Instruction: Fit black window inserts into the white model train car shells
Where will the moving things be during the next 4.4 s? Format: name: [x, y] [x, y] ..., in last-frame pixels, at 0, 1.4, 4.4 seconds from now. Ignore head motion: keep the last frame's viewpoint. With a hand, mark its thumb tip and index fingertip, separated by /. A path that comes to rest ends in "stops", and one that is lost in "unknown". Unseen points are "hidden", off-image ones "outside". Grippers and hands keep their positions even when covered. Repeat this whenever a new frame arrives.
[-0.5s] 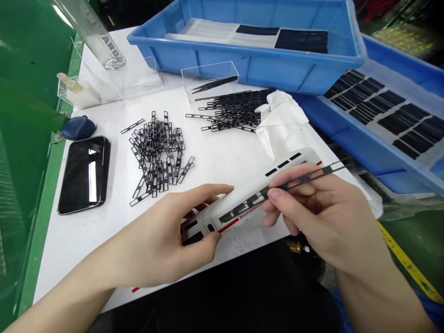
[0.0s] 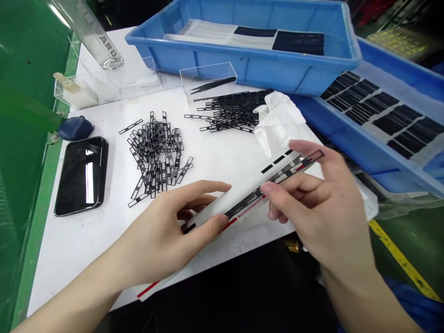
white model train car shell with red stripe: [228, 213] [225, 226] hidden
black slotted window frame insert: [272, 184] [241, 189] hidden
left hand: [231, 218]/[233, 193] [230, 251]/[230, 211] unknown
right hand: [261, 186]/[285, 156] [225, 232]/[228, 211] unknown

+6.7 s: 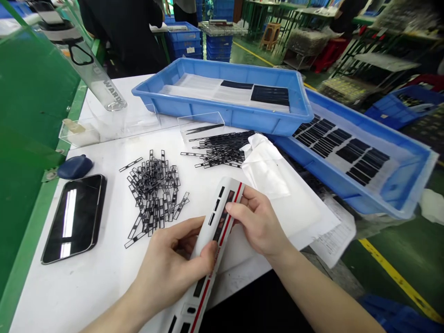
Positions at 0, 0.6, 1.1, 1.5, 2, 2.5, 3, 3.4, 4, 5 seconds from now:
white model train car shell with red stripe: [207, 257] [198, 246] [187, 239] [179, 234] [184, 260] [188, 265] [186, 259] [193, 258] [196, 262] [194, 247]
black slotted window frame insert: [221, 225] [210, 217] [195, 208] [185, 201] [209, 222] [202, 222] [208, 221] [216, 224] [218, 232] [207, 207]
dark tinted window strip: hidden hidden hidden [262, 116] [283, 162] [228, 223] [230, 206] [235, 229] [218, 238] [228, 205]
left hand: [216, 242]/[221, 239] [211, 244]/[213, 228] unknown
right hand: [224, 204]/[223, 207] [222, 194]/[220, 211] [264, 97]/[266, 98] [261, 106]/[262, 105] [268, 154]/[272, 163] [221, 226]/[220, 227] [242, 227]/[224, 207] [250, 223]/[254, 223] [230, 226]/[233, 226] [220, 216]/[217, 225]

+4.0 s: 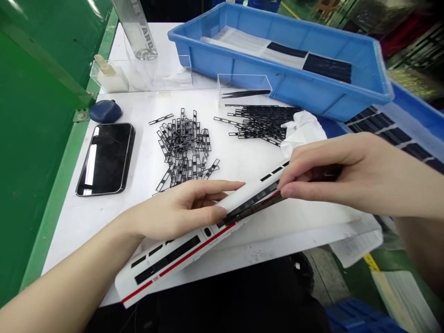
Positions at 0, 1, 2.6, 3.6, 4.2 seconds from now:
white model train car shell with red stripe: [219, 225] [220, 210] [224, 202] stops
black slotted window frame insert: [255, 199] [250, 169] [261, 179] stops
dark tinted window strip: [258, 203] [282, 169] [347, 287] [321, 251] [295, 251]
white wiping cloth: [304, 132] [304, 132] [304, 132] hidden [284, 260]
left hand: [231, 211]/[246, 187] [234, 194]/[240, 165] [268, 282]/[251, 268] [264, 257]/[258, 250] [244, 264]/[240, 257]
right hand: [280, 192]/[276, 195] [268, 180]/[259, 190] [331, 210]/[324, 185] unknown

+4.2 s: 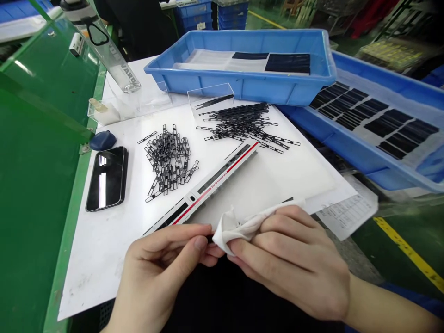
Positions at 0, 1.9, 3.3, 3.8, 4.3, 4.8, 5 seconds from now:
white model train car shell with red stripe: [200, 193] [200, 193] [206, 206] [212, 208] [212, 207] [212, 212] [210, 213]
black slotted window frame insert: [223, 169] [223, 169] [232, 176] [230, 173] [229, 170] hidden hidden
dark tinted window strip: [250, 220] [202, 188] [242, 164] [235, 168] [236, 168] [232, 168] [225, 173]
white wiping cloth: [239, 228] [285, 148] [281, 147] stops
left hand: [207, 235]/[208, 232] [134, 190]/[140, 189] [211, 203]/[209, 198] [215, 208]/[211, 189] [219, 214]/[220, 190] stops
right hand: [238, 249]/[226, 246] [287, 136]/[280, 125] [226, 173]/[225, 166] [226, 175]/[229, 153] [226, 177]/[228, 158] [220, 184]/[225, 161] [219, 185]/[236, 148]

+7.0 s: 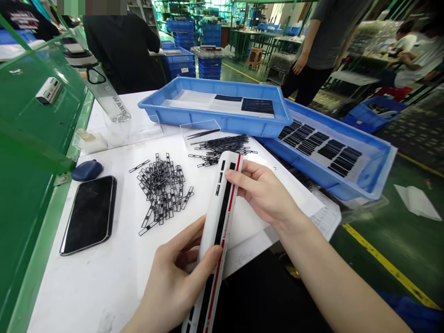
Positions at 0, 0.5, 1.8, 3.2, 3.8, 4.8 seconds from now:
white model train car shell with red stripe: [214, 248] [215, 247] [234, 266] [227, 237] [221, 239] [222, 239]
dark tinted window strip: [224, 207] [224, 207] [239, 230] [236, 205] [228, 199] [225, 203]
left hand: [224, 240]/[216, 215] [226, 241]/[215, 215] [222, 276]/[222, 231] [224, 264]/[226, 220] [227, 269]/[221, 219] [230, 272]/[222, 220]
right hand: [222, 173]/[223, 173] [228, 162]/[229, 168] [256, 197]/[253, 193] [226, 221]/[227, 202] [220, 244]/[220, 216] [220, 261]/[221, 239]

